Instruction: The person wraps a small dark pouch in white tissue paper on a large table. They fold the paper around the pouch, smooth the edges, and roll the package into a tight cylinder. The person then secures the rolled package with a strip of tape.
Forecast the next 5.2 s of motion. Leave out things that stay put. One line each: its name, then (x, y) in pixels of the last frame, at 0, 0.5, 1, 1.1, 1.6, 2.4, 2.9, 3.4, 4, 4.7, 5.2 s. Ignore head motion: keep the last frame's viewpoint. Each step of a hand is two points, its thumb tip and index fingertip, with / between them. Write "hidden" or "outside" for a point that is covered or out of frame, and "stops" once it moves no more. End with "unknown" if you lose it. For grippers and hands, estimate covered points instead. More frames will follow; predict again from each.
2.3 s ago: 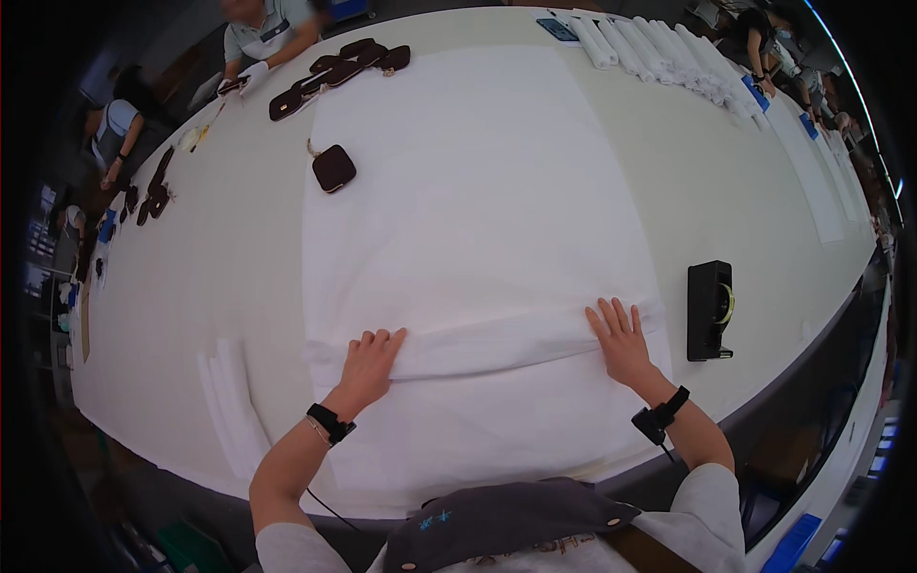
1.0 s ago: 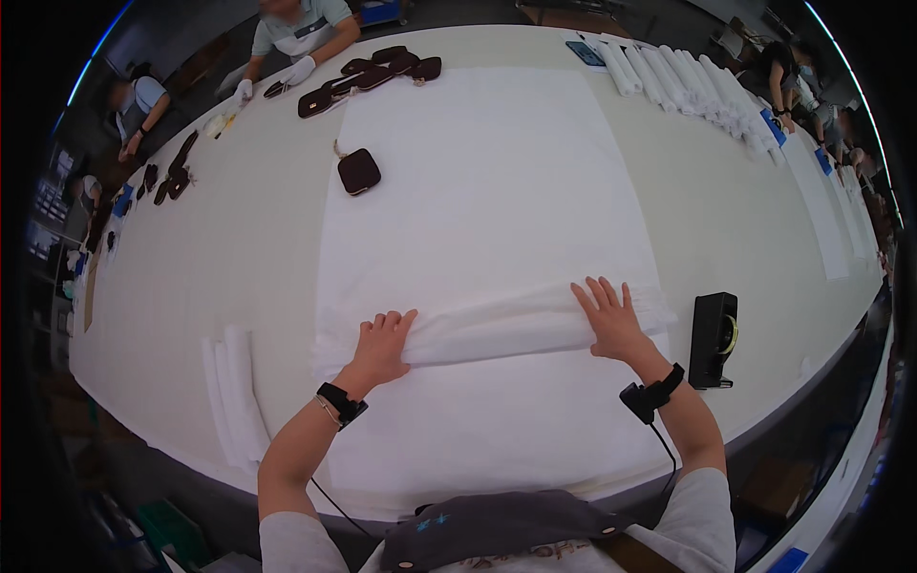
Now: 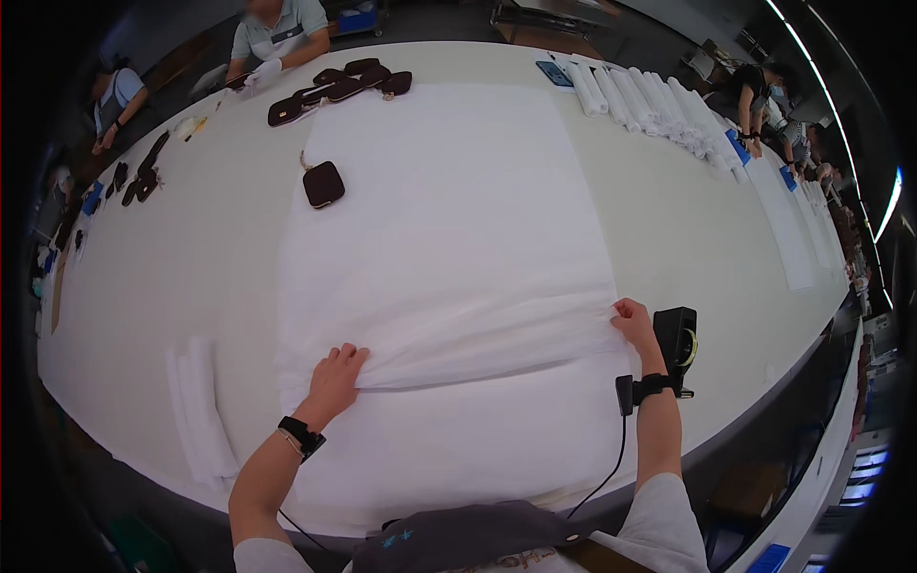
white tissue paper sheet: (473, 322) (472, 323) (471, 330) (467, 325) (444, 340) (395, 341) (407, 332) (412, 332) (444, 339) (438, 356) (445, 344)
left hand: (352, 385)/(365, 354) (344, 382)/(362, 354) (342, 380)/(361, 352) (343, 379)/(362, 352) (348, 374)/(366, 354) (274, 378)/(271, 362) (260, 389)/(255, 375) (273, 351)/(254, 328) (348, 405)/(358, 361) (302, 397)/(310, 378) (302, 394)/(312, 379)
right hand: (616, 321)/(615, 308) (632, 301)/(634, 293) (617, 307)/(610, 302) (645, 313)/(641, 308) (616, 333)/(606, 293) (543, 339)/(520, 317) (540, 342)/(517, 319) (539, 346)/(516, 324) (548, 362)/(535, 315) (603, 358)/(597, 341) (622, 337)/(619, 318)

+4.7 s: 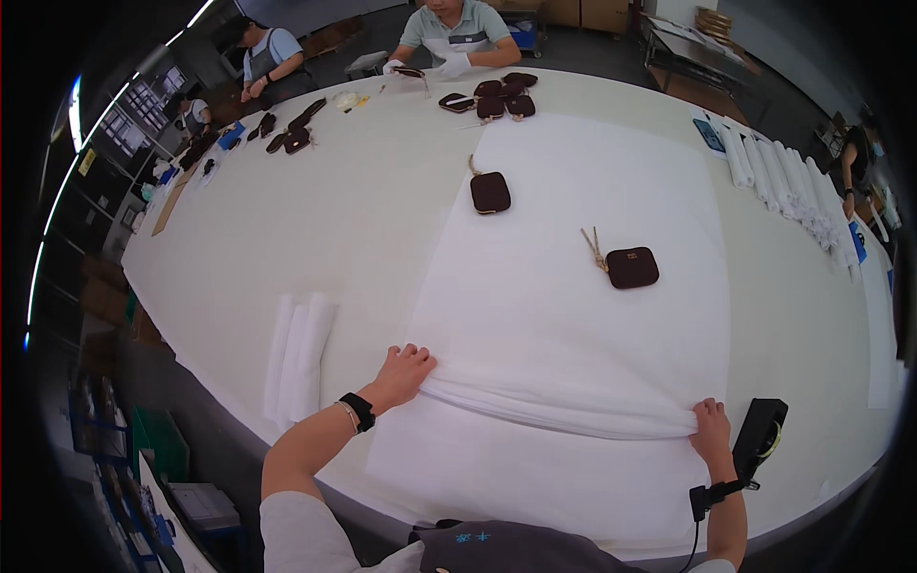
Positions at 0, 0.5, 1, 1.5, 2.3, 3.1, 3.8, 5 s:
white tissue paper sheet: (556, 384) (565, 374) (570, 377) (567, 377) (551, 391) (534, 407) (541, 398) (533, 394)
dark brown zip pouch with tassel: (632, 268) (632, 268) (632, 268) (632, 268) (619, 284) (533, 363) (588, 337) (544, 359)
left hand: (411, 381)/(426, 367) (413, 379)/(428, 368) (411, 381)/(427, 366) (458, 413)/(462, 402) (435, 378)/(436, 371) (444, 380)/(440, 371) stops
right hand: (696, 429)/(696, 411) (717, 413)/(721, 394) (533, 442)/(532, 374) (506, 410)/(502, 377) (626, 304)/(624, 265) (538, 395)/(519, 340) (643, 337)/(571, 299) (537, 418)/(549, 311)

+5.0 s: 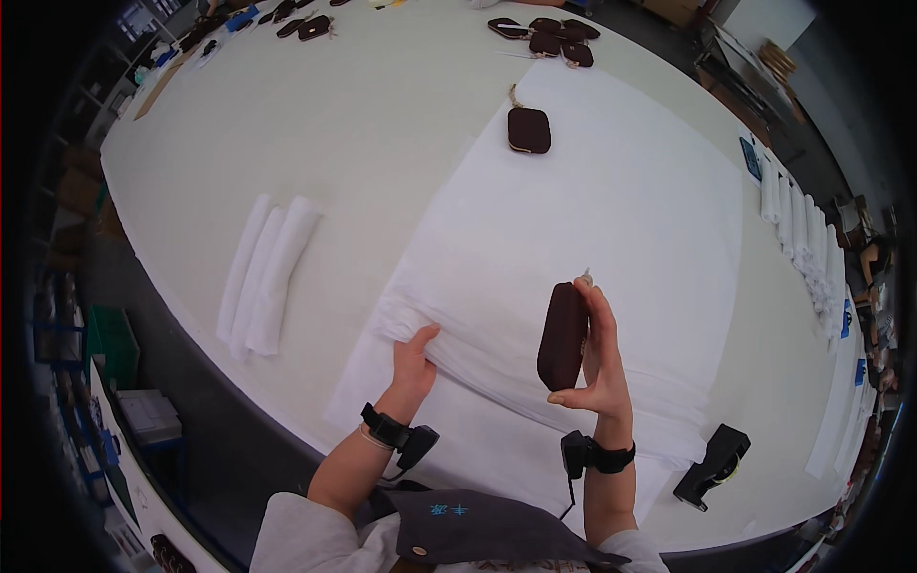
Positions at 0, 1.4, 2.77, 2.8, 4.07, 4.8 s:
white tissue paper sheet: (523, 361) (549, 343) (553, 362) (553, 363) (580, 352) (574, 359)
dark brown zip pouch with tassel: (563, 337) (410, 268) (326, 302) stops
left hand: (435, 328)/(429, 310) (436, 325)/(429, 309) (427, 318)/(419, 307) (425, 316)/(419, 306) (441, 350)/(453, 310) (393, 329)/(411, 302)
right hand: (547, 404)/(585, 286) (412, 316)/(409, 218) (463, 382)/(473, 341) (467, 383)/(479, 340) (651, 418)/(665, 374) (673, 416)/(677, 405)

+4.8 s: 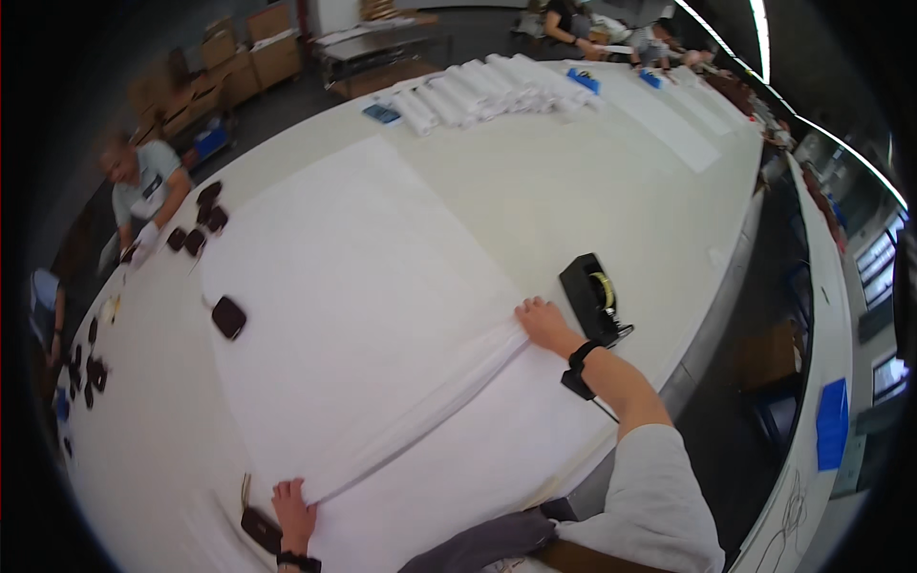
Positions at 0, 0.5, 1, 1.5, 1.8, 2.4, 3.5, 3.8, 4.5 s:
white tissue paper sheet: (408, 394) (384, 404) (376, 407) (423, 374) (408, 371) (407, 384) (377, 432) (396, 412) (371, 396)
left hand: (315, 505)/(300, 481) (318, 497)/(303, 477) (310, 470)/(304, 455) (421, 451)/(401, 414) (422, 455)/(404, 417) (427, 459)/(410, 420) (315, 514)/(307, 467) (309, 507)/(300, 476) (281, 479)/(281, 463)
right hand: (528, 322)/(522, 313) (404, 446)/(360, 419) (390, 455)/(363, 447) (413, 476)/(398, 463) (382, 393)/(375, 355) (294, 284)/(287, 269) (501, 398)/(450, 379) (533, 339)/(504, 328) (502, 304)/(484, 305)

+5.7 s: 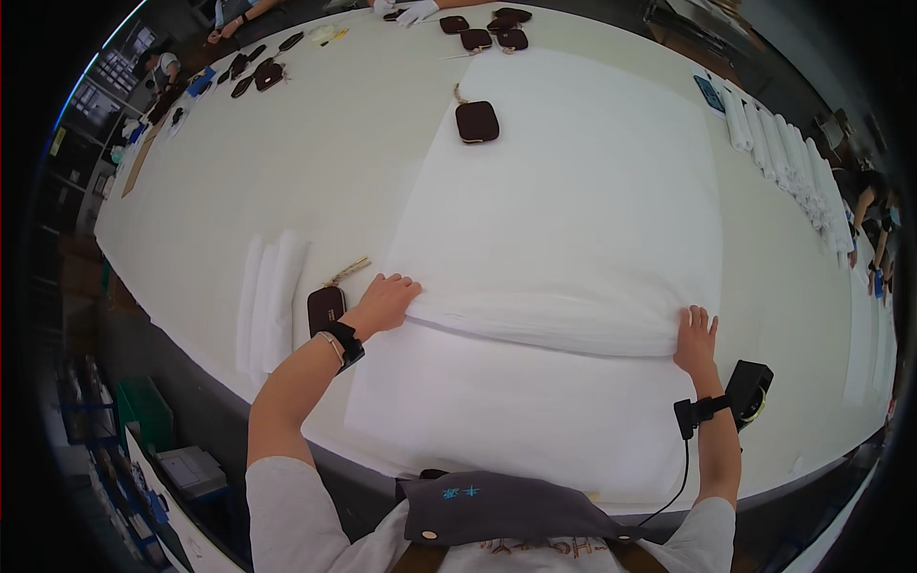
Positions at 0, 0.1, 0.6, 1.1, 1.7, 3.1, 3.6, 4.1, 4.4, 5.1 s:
white tissue paper sheet: (552, 312) (549, 311) (541, 311) (558, 303) (578, 307) (599, 313) (551, 305) (590, 339) (591, 329) (577, 315)
left hand: (393, 308)/(408, 299) (395, 308)/(410, 299) (381, 340)/(381, 311) (510, 319)/(513, 280) (542, 368)/(569, 333) (570, 368)/(584, 310) (569, 384)/(578, 351) (559, 409)/(572, 363) (566, 405)/(586, 358) (570, 413)/(592, 367)
right hand: (674, 350)/(673, 307) (634, 356)/(628, 295) (508, 315)/(492, 297) (489, 337)/(484, 314) (560, 325)/(574, 289) (638, 316)/(645, 312) (565, 359)/(560, 331) (645, 407)/(653, 388) (724, 360)/(762, 345) (495, 208)/(499, 184)

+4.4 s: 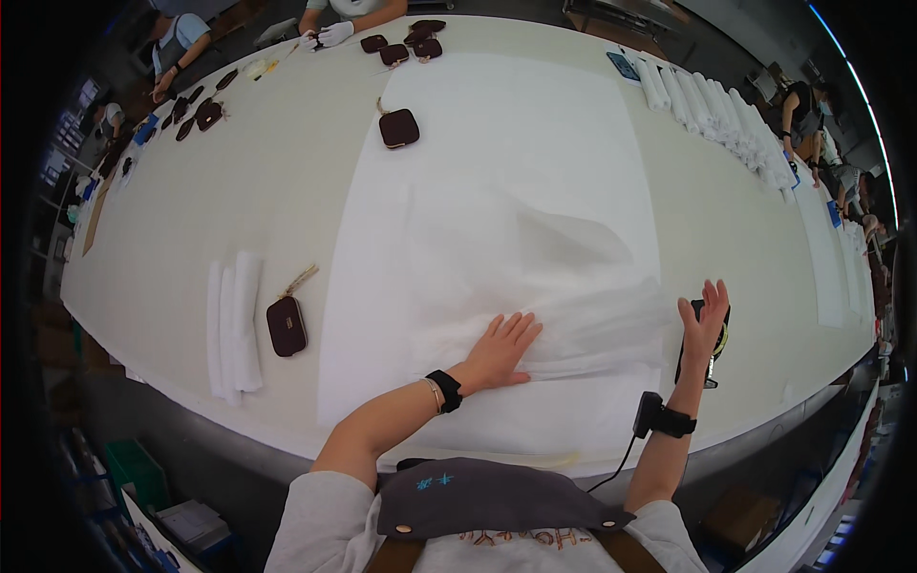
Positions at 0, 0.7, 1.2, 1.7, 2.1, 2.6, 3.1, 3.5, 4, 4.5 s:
white tissue paper sheet: (537, 298) (518, 285) (479, 292) (537, 307) (547, 309) (486, 333) (458, 346) (458, 343) (500, 380) (516, 401)
left hand: (527, 375)/(537, 327) (533, 383)/(545, 334) (540, 385)/(548, 338) (531, 378)/(537, 323) (525, 372)/(538, 323) (487, 353)/(497, 332) (449, 365)/(466, 349) (463, 365)/(451, 322) (469, 417)/(487, 367) (474, 461)/(484, 442)
right hand: (674, 302)/(711, 282) (427, 199)/(429, 178) (383, 167)/(381, 160) (548, 381)/(552, 378) (577, 332)/(578, 319) (503, 353)/(503, 332) (484, 377)/(464, 348) (490, 376)/(465, 343) (526, 418)/(513, 372) (551, 432)/(543, 395)

